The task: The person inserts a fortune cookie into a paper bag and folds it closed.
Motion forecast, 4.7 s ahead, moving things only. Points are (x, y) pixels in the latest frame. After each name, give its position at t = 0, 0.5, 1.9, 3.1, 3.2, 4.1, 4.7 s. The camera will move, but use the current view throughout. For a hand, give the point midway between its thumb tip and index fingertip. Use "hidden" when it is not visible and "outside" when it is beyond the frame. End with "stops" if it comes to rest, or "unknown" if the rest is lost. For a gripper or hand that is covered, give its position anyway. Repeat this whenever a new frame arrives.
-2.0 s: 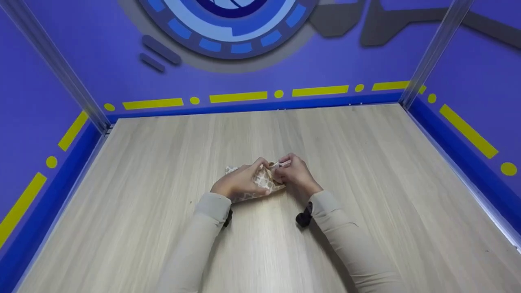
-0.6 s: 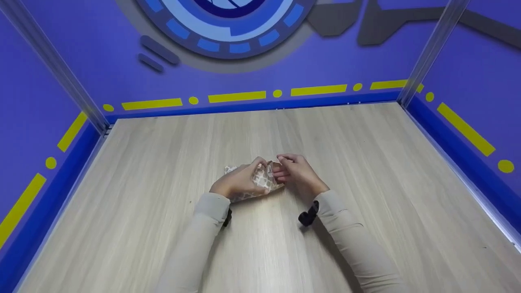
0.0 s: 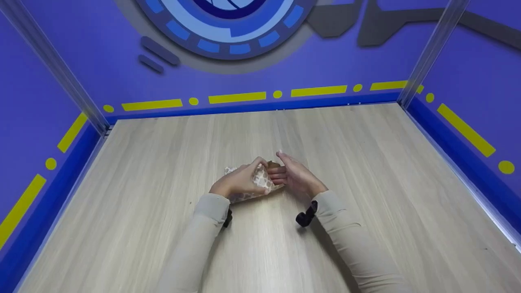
patterned paper bag: (256, 182) (256, 182) (259, 183) (261, 192) (263, 192) (267, 191) (268, 184)
left hand: (270, 182) (270, 183) (274, 178) (263, 171) (263, 171) (261, 169) (264, 164)
right hand: (281, 157) (280, 157) (275, 155) (290, 162) (290, 164) (283, 170) (283, 162)

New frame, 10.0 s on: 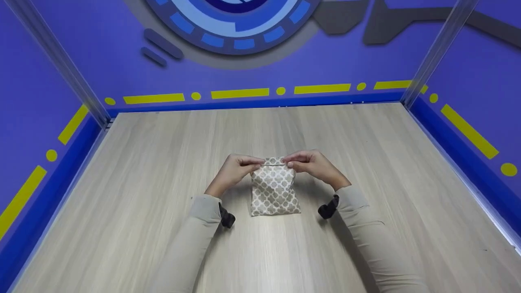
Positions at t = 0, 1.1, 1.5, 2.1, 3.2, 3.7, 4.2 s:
right hand: (290, 166) (275, 168) (275, 167) (276, 169) (292, 166) (295, 163) (296, 164)

